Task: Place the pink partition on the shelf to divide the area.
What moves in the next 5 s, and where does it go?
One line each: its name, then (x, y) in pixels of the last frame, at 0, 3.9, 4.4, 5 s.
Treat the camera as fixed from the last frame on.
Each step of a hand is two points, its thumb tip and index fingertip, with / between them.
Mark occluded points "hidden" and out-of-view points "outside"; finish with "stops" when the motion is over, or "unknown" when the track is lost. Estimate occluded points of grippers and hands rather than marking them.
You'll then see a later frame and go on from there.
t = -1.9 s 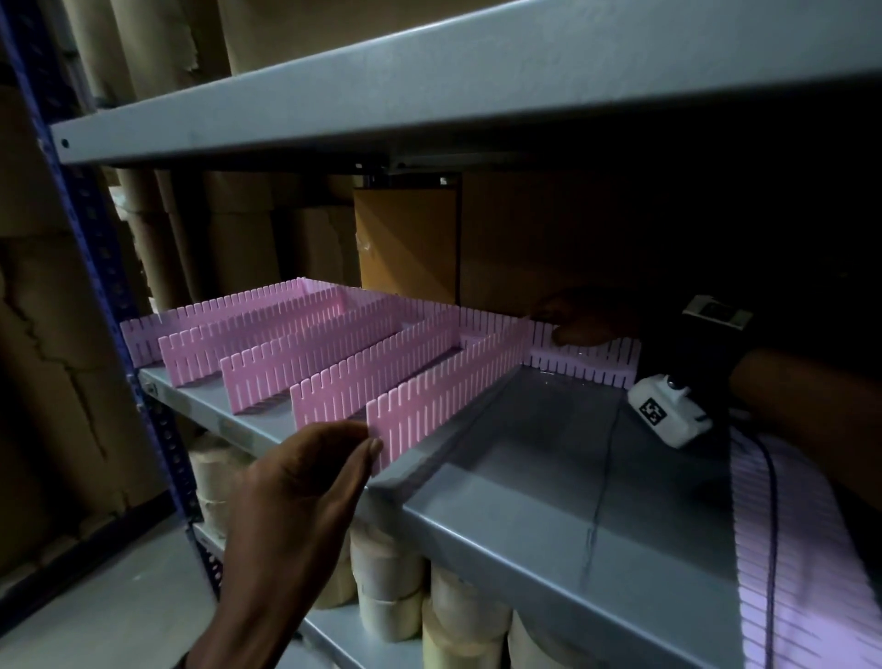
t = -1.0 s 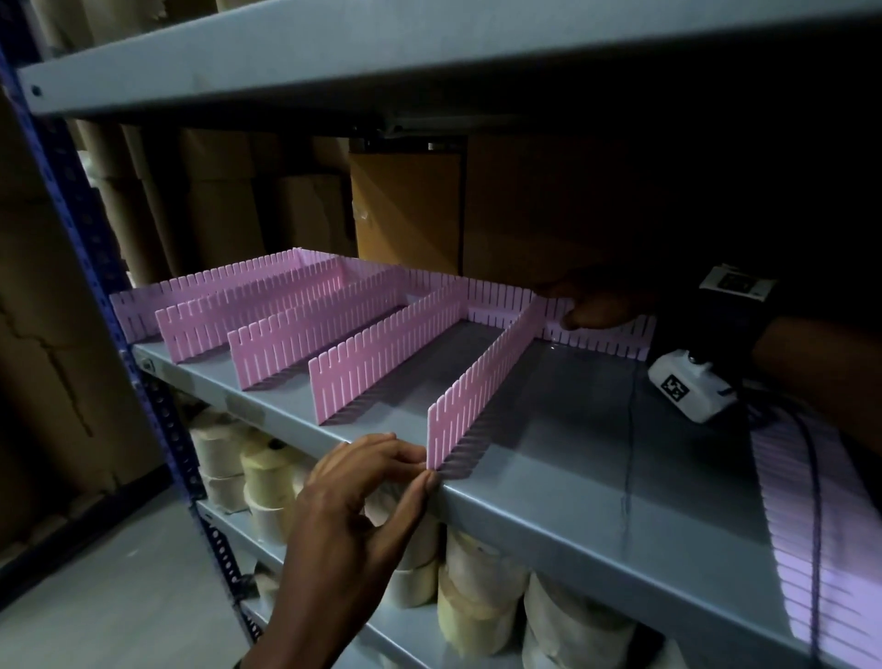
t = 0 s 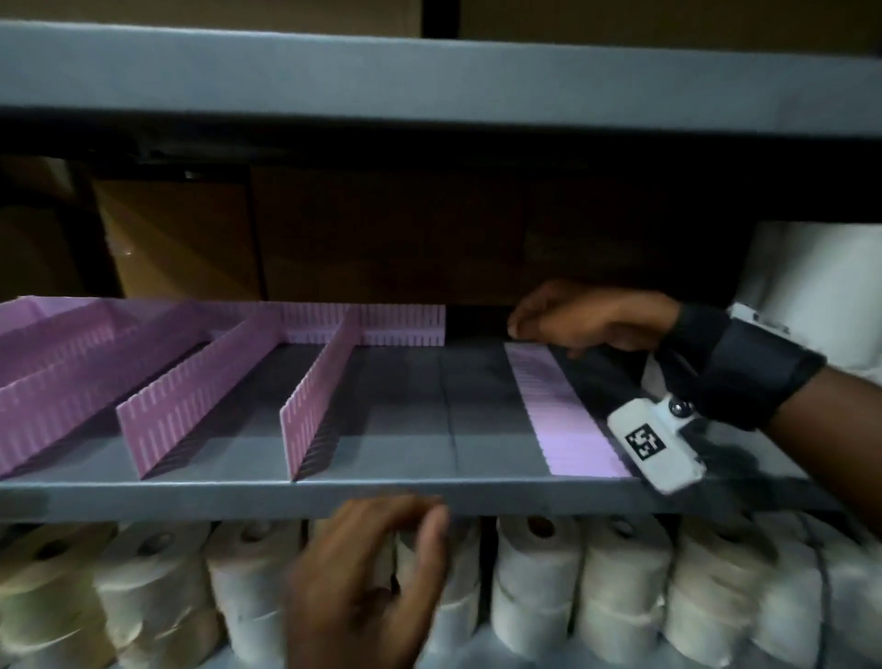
pink slotted divider strip: (558, 410) (431, 403) (446, 388) (445, 380)
right hand: (510, 333)/(510, 343) (443, 303)/(432, 304) (453, 314)/(434, 307) (457, 292)/(439, 268)

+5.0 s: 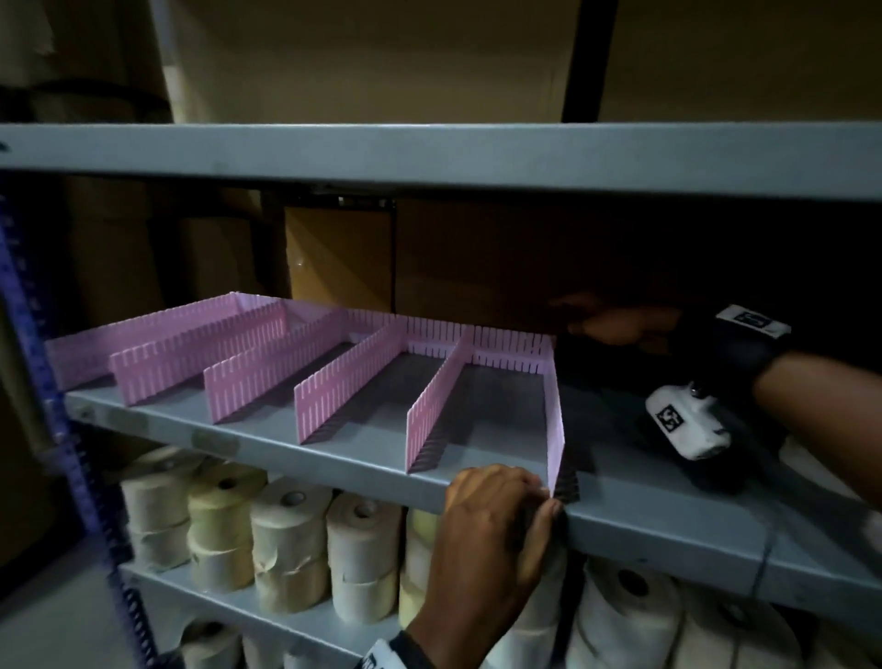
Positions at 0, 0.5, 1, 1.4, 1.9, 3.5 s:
left hand: (553, 503)/(549, 506) (378, 468)/(386, 460) outside/(14, 404) (11, 365)/(28, 340) (85, 352)/(101, 315) (46, 352)/(75, 339)
right hand: (575, 327)/(559, 302) (415, 328)/(402, 302) (58, 267)/(89, 273) (152, 279)/(170, 264) (227, 291)/(232, 271) (288, 294)/(287, 289)

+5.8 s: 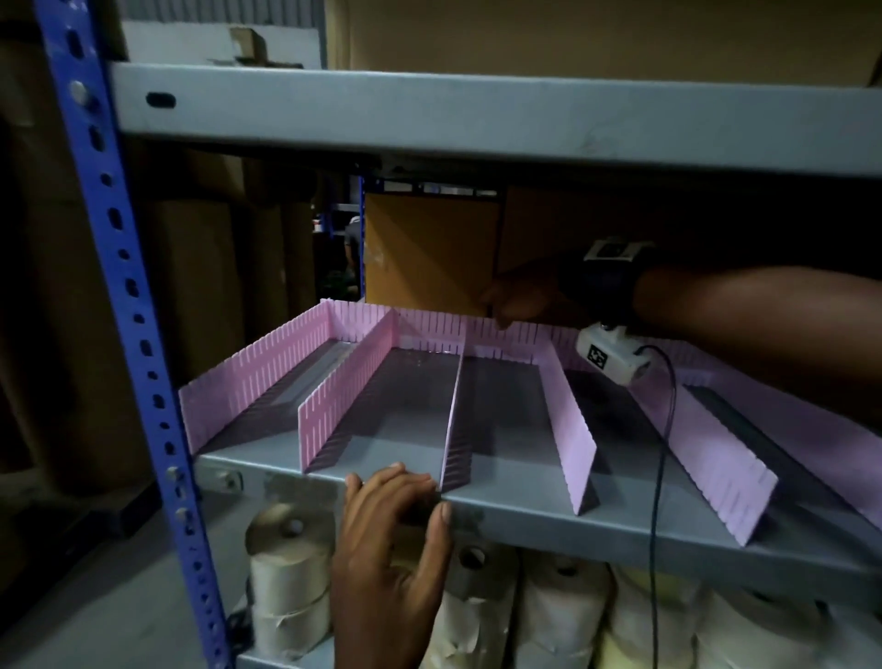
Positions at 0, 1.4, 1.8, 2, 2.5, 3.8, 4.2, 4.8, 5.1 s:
left hand: (445, 503)/(439, 487) (443, 489)/(444, 495) (444, 495)/(447, 500) (441, 492)/(443, 499) (567, 533)/(558, 520) (585, 508)/(577, 515) (589, 511)/(581, 516) (635, 553)/(628, 546) (797, 582)/(774, 563)
right hand: (496, 325)/(484, 314) (498, 335)/(469, 303) (503, 335)/(488, 319) (526, 306)/(527, 310) (614, 331)/(596, 311) (592, 351)/(558, 311) (593, 356)/(563, 316) (717, 330)/(691, 301) (737, 360)/(694, 339)

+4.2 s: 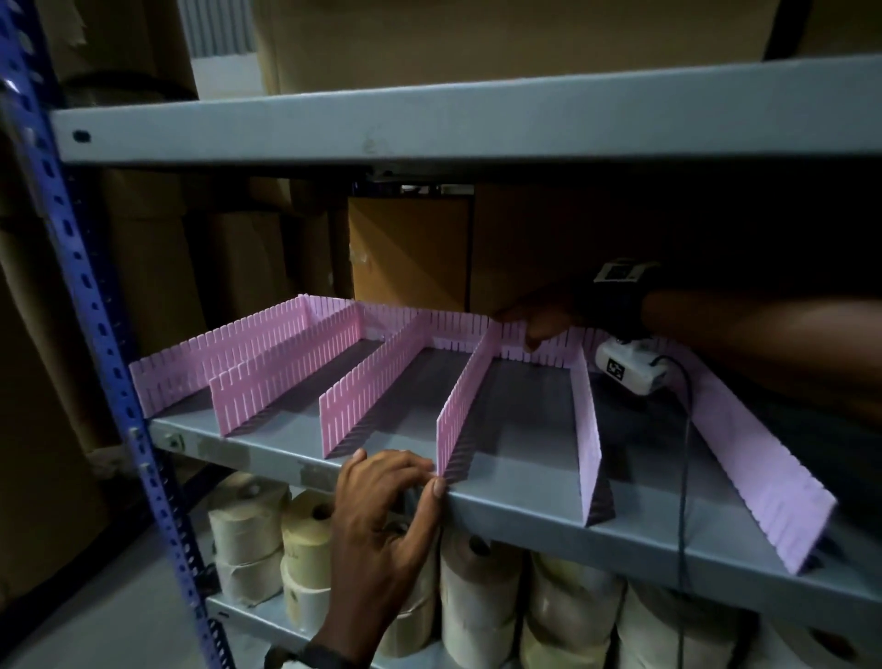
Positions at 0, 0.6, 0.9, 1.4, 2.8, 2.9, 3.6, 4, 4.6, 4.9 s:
pink slotted divider strip: (751, 455) (751, 455) (751, 455) (751, 455) (751, 455) (751, 455) (682, 437) (739, 445) stops
left hand: (439, 482)/(436, 488) (431, 513)/(435, 508) (584, 552)/(576, 535) (592, 523)/(584, 525) (809, 567)/(781, 548) (832, 573)/(799, 556) unknown
right hand: (527, 348)/(507, 310) (616, 319)/(606, 291) (652, 351)/(621, 331) (611, 351)/(593, 317) (728, 336)/(703, 326) (722, 343)/(699, 324) (716, 373)/(680, 348) (747, 336)/(727, 302) (825, 586)/(809, 568) (805, 575)/(802, 567)

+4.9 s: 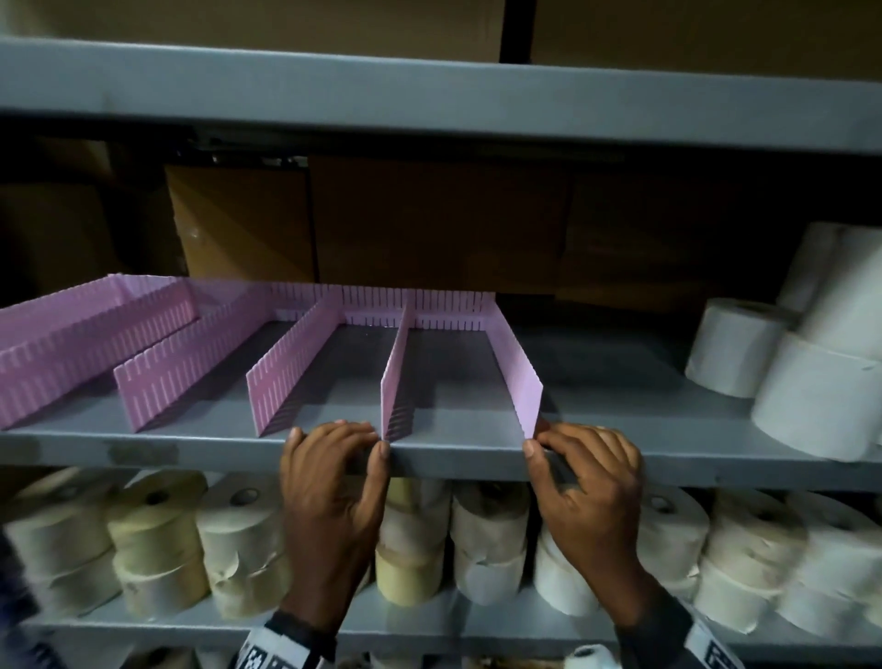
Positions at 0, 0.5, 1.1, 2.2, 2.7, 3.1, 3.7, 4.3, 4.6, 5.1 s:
left hand: (378, 447)/(377, 448) (386, 445)/(380, 447) (228, 457)/(232, 448) (118, 456)/(131, 448) (115, 442)/(110, 446) (125, 427)/(124, 435) outside/(14, 442) outside outside outside
right hand: (534, 445)/(537, 441) (528, 444)/(534, 443) (391, 458)/(398, 451) (305, 450)/(311, 444) (250, 436)/(256, 443) (236, 444)/(234, 441) (132, 429)/(139, 434) (113, 428)/(123, 435) outside outside

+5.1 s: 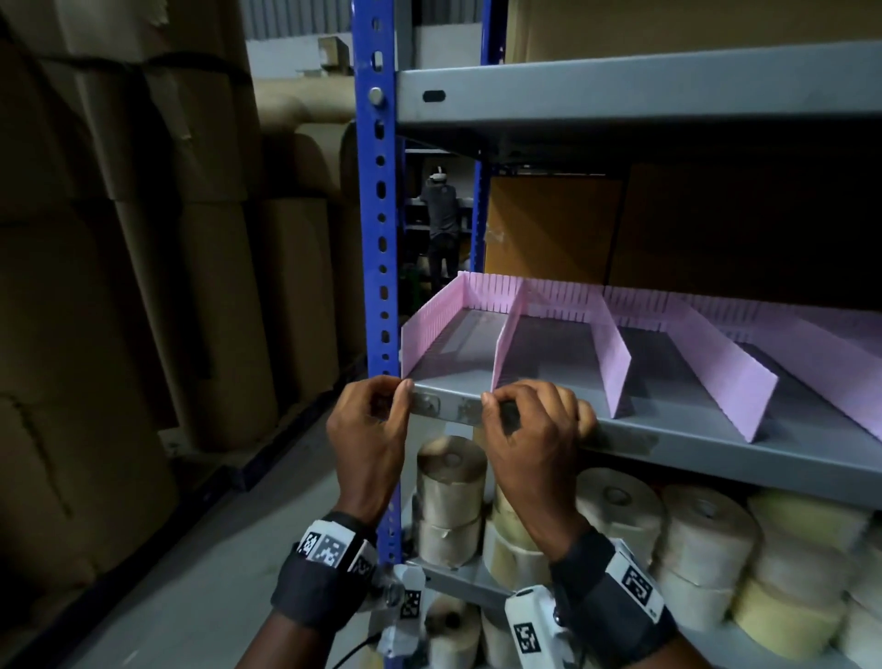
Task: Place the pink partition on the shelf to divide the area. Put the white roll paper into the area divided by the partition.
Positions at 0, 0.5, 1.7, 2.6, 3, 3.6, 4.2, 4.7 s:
white paper roll: hidden hidden hidden outside outside hidden hidden (419, 638)
left hand: (404, 383)/(402, 388) (406, 380)/(397, 386) outside outside outside unknown

